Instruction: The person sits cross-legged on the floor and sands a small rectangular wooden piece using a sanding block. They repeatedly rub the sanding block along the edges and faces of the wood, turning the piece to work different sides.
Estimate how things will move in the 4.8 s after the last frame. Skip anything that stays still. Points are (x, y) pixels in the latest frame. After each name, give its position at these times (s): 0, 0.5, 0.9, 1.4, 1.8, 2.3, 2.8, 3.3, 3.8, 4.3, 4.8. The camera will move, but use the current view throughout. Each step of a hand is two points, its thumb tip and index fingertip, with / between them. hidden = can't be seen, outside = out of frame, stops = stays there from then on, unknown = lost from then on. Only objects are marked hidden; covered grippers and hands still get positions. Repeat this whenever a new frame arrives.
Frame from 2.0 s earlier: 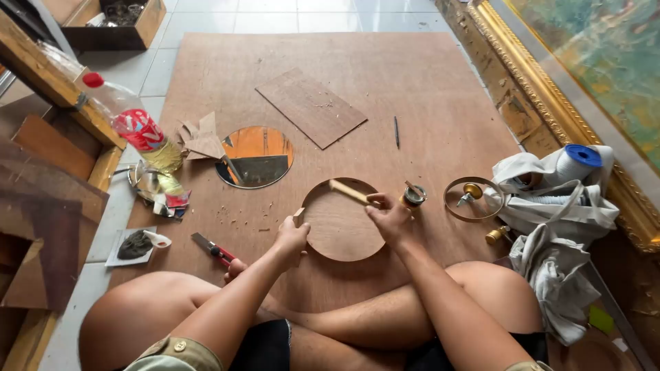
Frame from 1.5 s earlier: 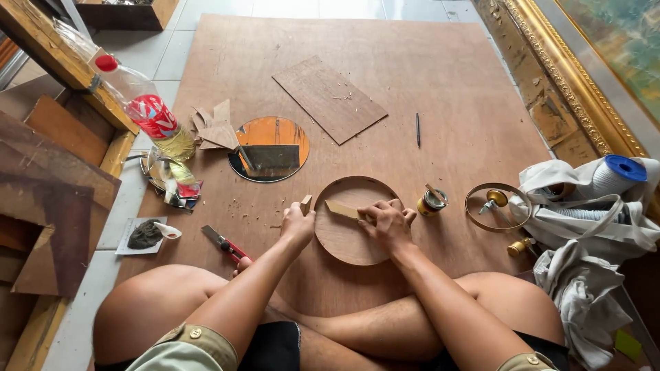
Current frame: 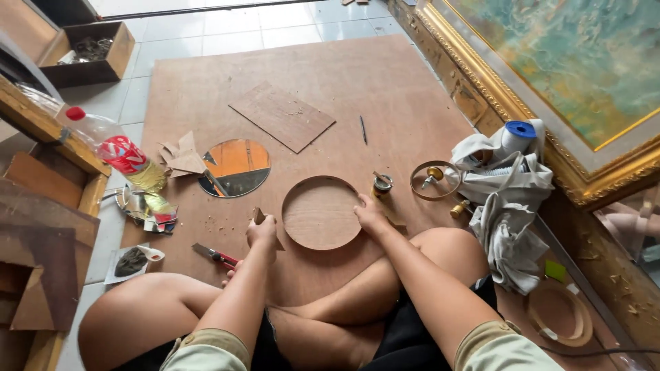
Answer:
round wooden tray frame: (322, 212) (323, 185) (324, 191) (327, 193) (323, 198) stops
small flat wooden strip: (262, 223) (267, 201) (268, 205) (314, 186) (309, 192) (303, 202) (307, 203) (298, 206) (310, 209) (301, 202) (300, 202)
left hand: (275, 218)/(272, 221) (280, 207)/(279, 189) (276, 205)/(265, 200) (313, 194)/(316, 175) (311, 200)/(312, 182) (300, 207)/(307, 193) (302, 211)/(310, 201) (298, 213)/(305, 203) (305, 218)/(308, 207) (296, 209)/(298, 200) (297, 209)/(300, 201)
right hand: (352, 203)/(357, 194) (367, 194)/(368, 179) (364, 188)/(368, 182) (363, 191)/(361, 182) (353, 197)/(353, 190) stops

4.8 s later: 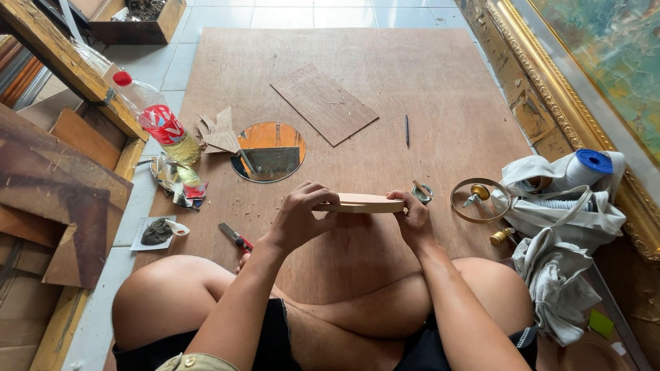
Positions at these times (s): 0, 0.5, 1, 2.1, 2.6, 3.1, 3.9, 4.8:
round wooden tray frame: (359, 202) (359, 202) (358, 202) (359, 209) (356, 201) (364, 172) (352, 187) (352, 200)
small flat wooden strip: (338, 207) (338, 207) (337, 206) (359, 198) (339, 162) (275, 153) (294, 162) (360, 222)
left hand: (333, 214)/(338, 207) (333, 214)/(338, 206) (333, 212)/(339, 203) (354, 204)/(358, 185) (328, 176)/(322, 167) (274, 168)/(242, 156) (294, 173)/(265, 158) (354, 212)/(358, 226)
right hand: (392, 206)/(388, 200) (391, 205)/(387, 199) (391, 205)/(387, 199) (390, 206)/(386, 200) (393, 210)/(387, 198) (399, 189)/(403, 192) (378, 202)/(380, 209) (373, 207)/(369, 205)

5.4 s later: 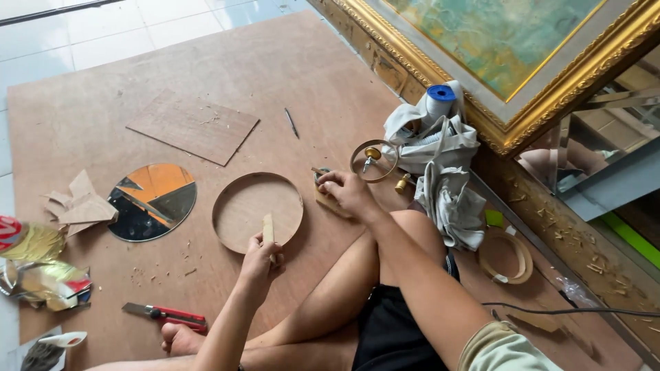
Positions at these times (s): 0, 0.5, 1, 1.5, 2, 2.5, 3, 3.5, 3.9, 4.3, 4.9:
round wooden tray frame: (258, 212) (258, 212) (258, 212) (268, 158) stops
small flat wooden strip: (269, 235) (352, 197) (247, 235) (250, 216) (241, 232) (242, 228) (240, 231) (238, 232) (248, 229) (248, 232) (255, 232)
purplish sandpaper piece: hidden hidden (363, 165) (294, 190) (262, 221) (280, 214) (274, 218) (261, 217) (279, 213) (267, 218) (281, 218)
left hand: (280, 245)/(272, 235) (357, 209)/(355, 204) (246, 237)/(248, 249) (250, 221)/(245, 220) (243, 233)/(253, 244) (245, 234)/(253, 244) (246, 237)/(255, 245) (242, 229)/(252, 248) (243, 233)/(246, 240) (247, 236)/(250, 240) (246, 239)/(250, 243)
right hand: (326, 185)/(317, 181) (418, 209)/(415, 204) (369, 149)/(369, 154) (305, 177)/(306, 182) (255, 249)/(230, 226) (271, 234)/(256, 218) (272, 241)/(249, 218) (268, 238)/(248, 228) (269, 226)/(248, 219) (271, 235)/(243, 223) (276, 231)/(255, 216)

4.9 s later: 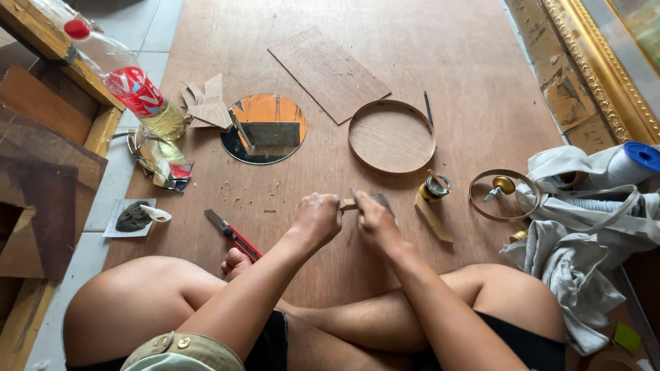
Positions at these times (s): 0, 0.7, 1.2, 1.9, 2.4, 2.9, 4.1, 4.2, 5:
small flat wooden strip: (345, 205) (340, 206) (344, 204) (334, 199) (341, 204) (334, 198) (338, 195) (345, 201) (344, 201)
purplish sandpaper piece: (375, 204) (366, 207) (379, 211) (367, 209) (371, 209) (355, 199) (355, 196) (370, 205) (368, 205)
left hand: (335, 209)/(335, 214) (338, 209)/(336, 214) (335, 210)/(333, 215) (341, 200)/(340, 204) (343, 206)/(344, 202) stops
right hand: (364, 214)/(351, 189) (353, 222)/(340, 193) (361, 217)/(351, 189) (355, 225)/(345, 195) (360, 221)/(348, 192) (352, 218)/(334, 187) (357, 217)/(340, 182) (362, 218)/(352, 189) (359, 217)/(352, 188)

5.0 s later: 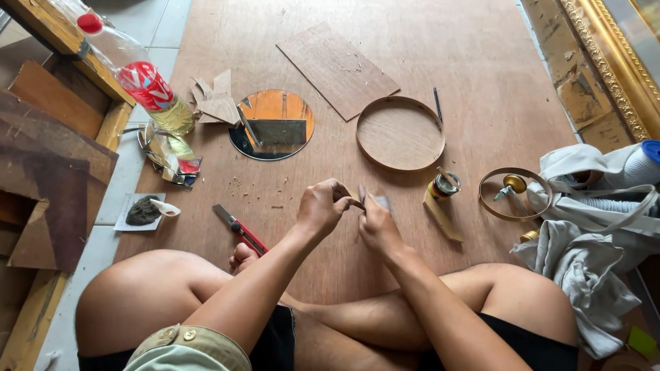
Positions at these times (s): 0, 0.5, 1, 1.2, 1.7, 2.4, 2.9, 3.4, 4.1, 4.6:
purplish sandpaper piece: (375, 202) (368, 198) (367, 195) (374, 201) (378, 204) (369, 203) (370, 201) (364, 192) (367, 202) (366, 196)
right hand: (366, 214)/(360, 185) (360, 215)/(354, 189) (358, 210)/(350, 189) (365, 214)/(361, 188) (370, 215)/(363, 187) (363, 220)/(357, 199) (362, 216)/(358, 190) (362, 208)/(351, 184) (371, 216)/(357, 191) (368, 209)/(358, 188)

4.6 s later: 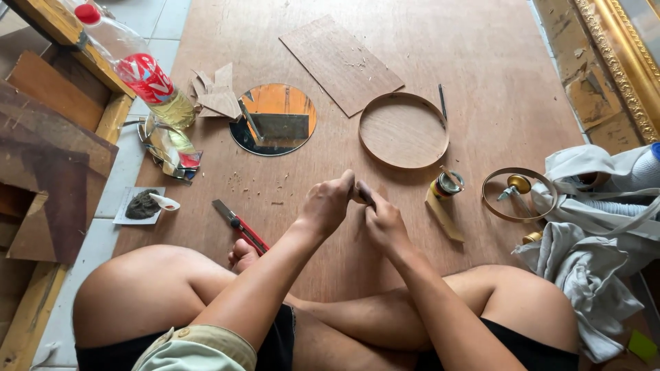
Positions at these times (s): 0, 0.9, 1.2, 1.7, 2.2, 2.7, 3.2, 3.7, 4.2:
small flat wooden strip: (357, 194) (355, 191) (359, 192) (366, 196) (358, 195) (346, 188) (349, 198) (352, 200) (344, 199)
purplish sandpaper piece: (366, 193) (364, 191) (365, 185) (369, 179) (361, 183) (359, 190) (363, 197) (367, 197) (357, 196)
left hand: (348, 192)/(347, 190) (352, 192)/(348, 190) (355, 195)/(353, 193) (363, 197)/(366, 196) (358, 192)/(360, 191) (345, 192)/(345, 190) (342, 195)/(340, 195) (344, 201)/(341, 199) (343, 206)/(341, 202)
right hand: (368, 207)/(358, 185) (365, 207)/(358, 199) (368, 205)/(359, 182) (378, 202)/(370, 167) (367, 206)/(361, 173) (358, 210)/(349, 185) (363, 216)/(360, 190) (366, 216)/(360, 202) (358, 216)/(354, 197)

